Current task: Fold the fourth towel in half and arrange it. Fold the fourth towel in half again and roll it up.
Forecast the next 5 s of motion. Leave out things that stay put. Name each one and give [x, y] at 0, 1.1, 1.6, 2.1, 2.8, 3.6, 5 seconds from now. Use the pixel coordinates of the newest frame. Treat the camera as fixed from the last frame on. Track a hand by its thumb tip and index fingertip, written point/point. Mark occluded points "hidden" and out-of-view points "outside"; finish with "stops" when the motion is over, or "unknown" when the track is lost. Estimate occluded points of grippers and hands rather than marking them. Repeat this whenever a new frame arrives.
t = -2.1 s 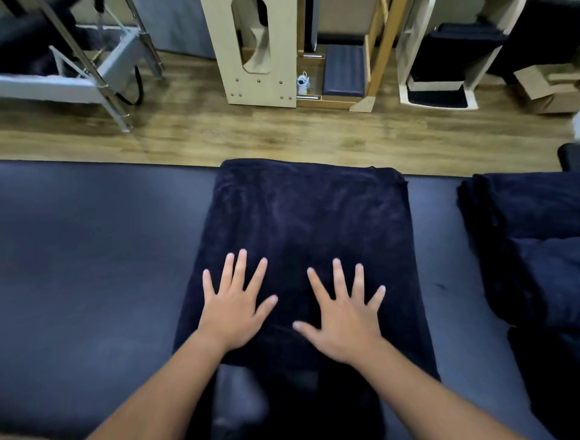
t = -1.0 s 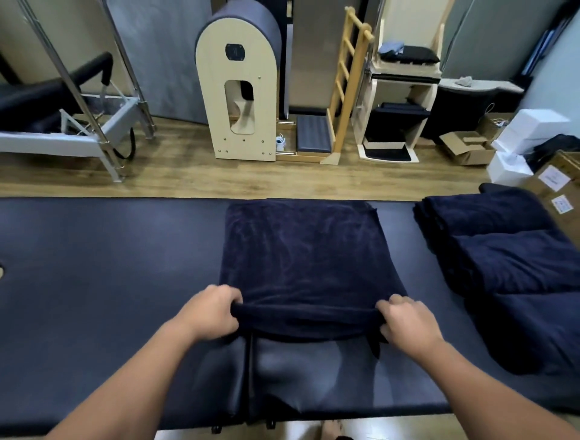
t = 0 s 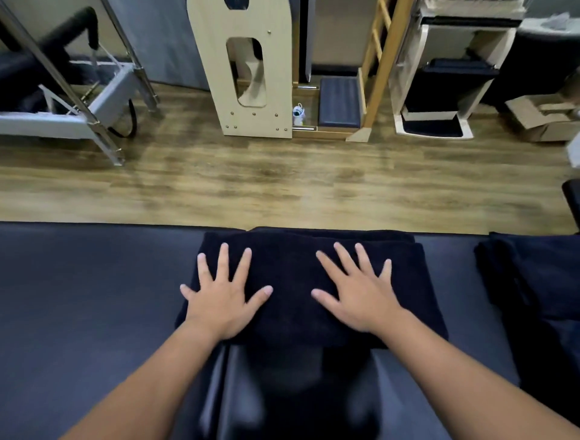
navy towel: [306, 286] [307, 358] outside outside hidden outside outside
left hand: [270, 289]/[249, 252] [245, 346]/[230, 300] outside/[251, 431] outside outside outside outside
right hand: [315, 290]/[322, 252] [367, 355]/[402, 309] outside outside unknown

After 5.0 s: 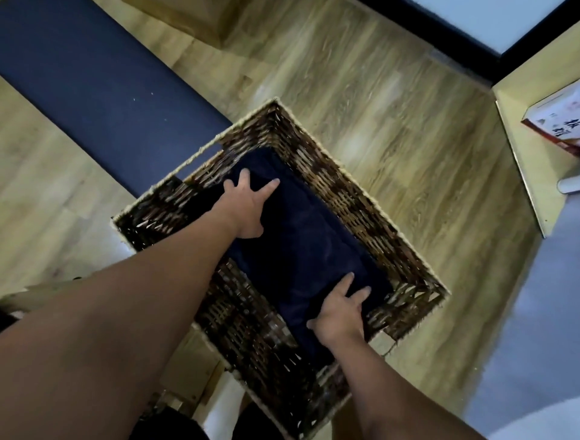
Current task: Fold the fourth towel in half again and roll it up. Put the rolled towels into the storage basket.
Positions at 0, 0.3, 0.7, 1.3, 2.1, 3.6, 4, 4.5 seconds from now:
navy towel: [295, 249] [296, 249] [293, 288] stops
navy towel: outside outside outside outside outside [244, 212] [243, 209] [239, 201]
left hand: [259, 225]/[277, 176] [260, 227]/[276, 180] [234, 272]/[222, 263] outside outside [228, 243]/[185, 221] [236, 234]/[190, 209] [133, 335]/[133, 331]
right hand: [313, 322]/[356, 273] [307, 319]/[350, 269] [312, 325]/[324, 294] outside outside [274, 208]/[267, 158] [256, 208]/[254, 155] [231, 267]/[231, 245]

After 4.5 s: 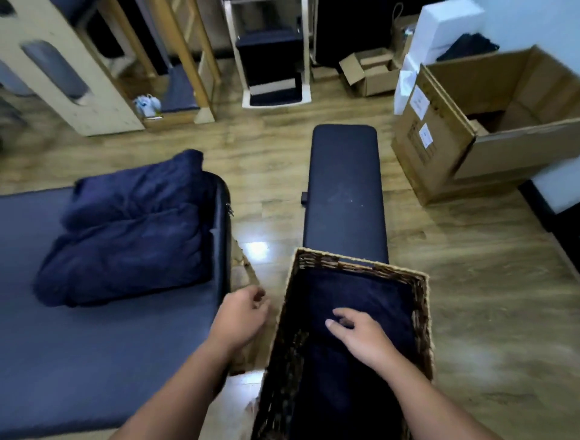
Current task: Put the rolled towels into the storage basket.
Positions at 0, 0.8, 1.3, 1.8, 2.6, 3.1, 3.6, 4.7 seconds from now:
navy towel: [127, 259] [143, 256] [146, 263] [273, 341] [342, 386] [345, 376] [339, 369] [339, 369]
navy towel: [136, 191] [136, 191] [136, 191] [136, 191] [136, 191] [136, 191] [136, 191] [166, 209]
left hand: [269, 301]/[267, 299] [85, 267]/[77, 240] [99, 279]/[88, 244] [214, 347]/[212, 301] [296, 383]/[305, 345] [325, 382]/[312, 329] [240, 315]/[239, 319] [121, 214]/[115, 197]
right hand: [326, 323]/[332, 314] [146, 242]/[176, 216] [163, 253]/[185, 220] [308, 346]/[326, 309] [376, 401]/[391, 366] [352, 381]/[391, 341] [276, 315]/[289, 301] [177, 197]/[193, 169]

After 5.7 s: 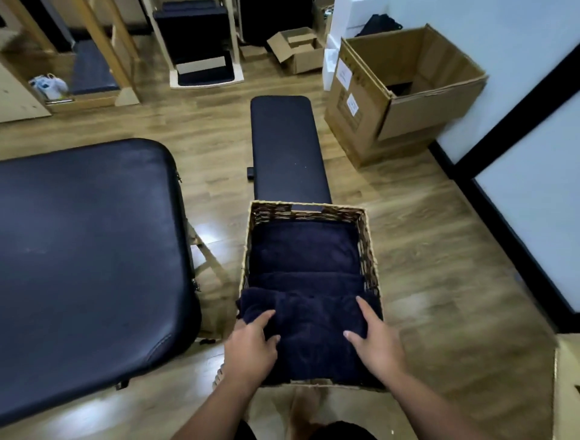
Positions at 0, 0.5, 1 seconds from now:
left hand: [279, 335]/[272, 307] [278, 362]/[279, 310] [269, 353]/[260, 311]
right hand: [343, 332]/[359, 296] [331, 349]/[342, 307] [334, 361]/[340, 311]

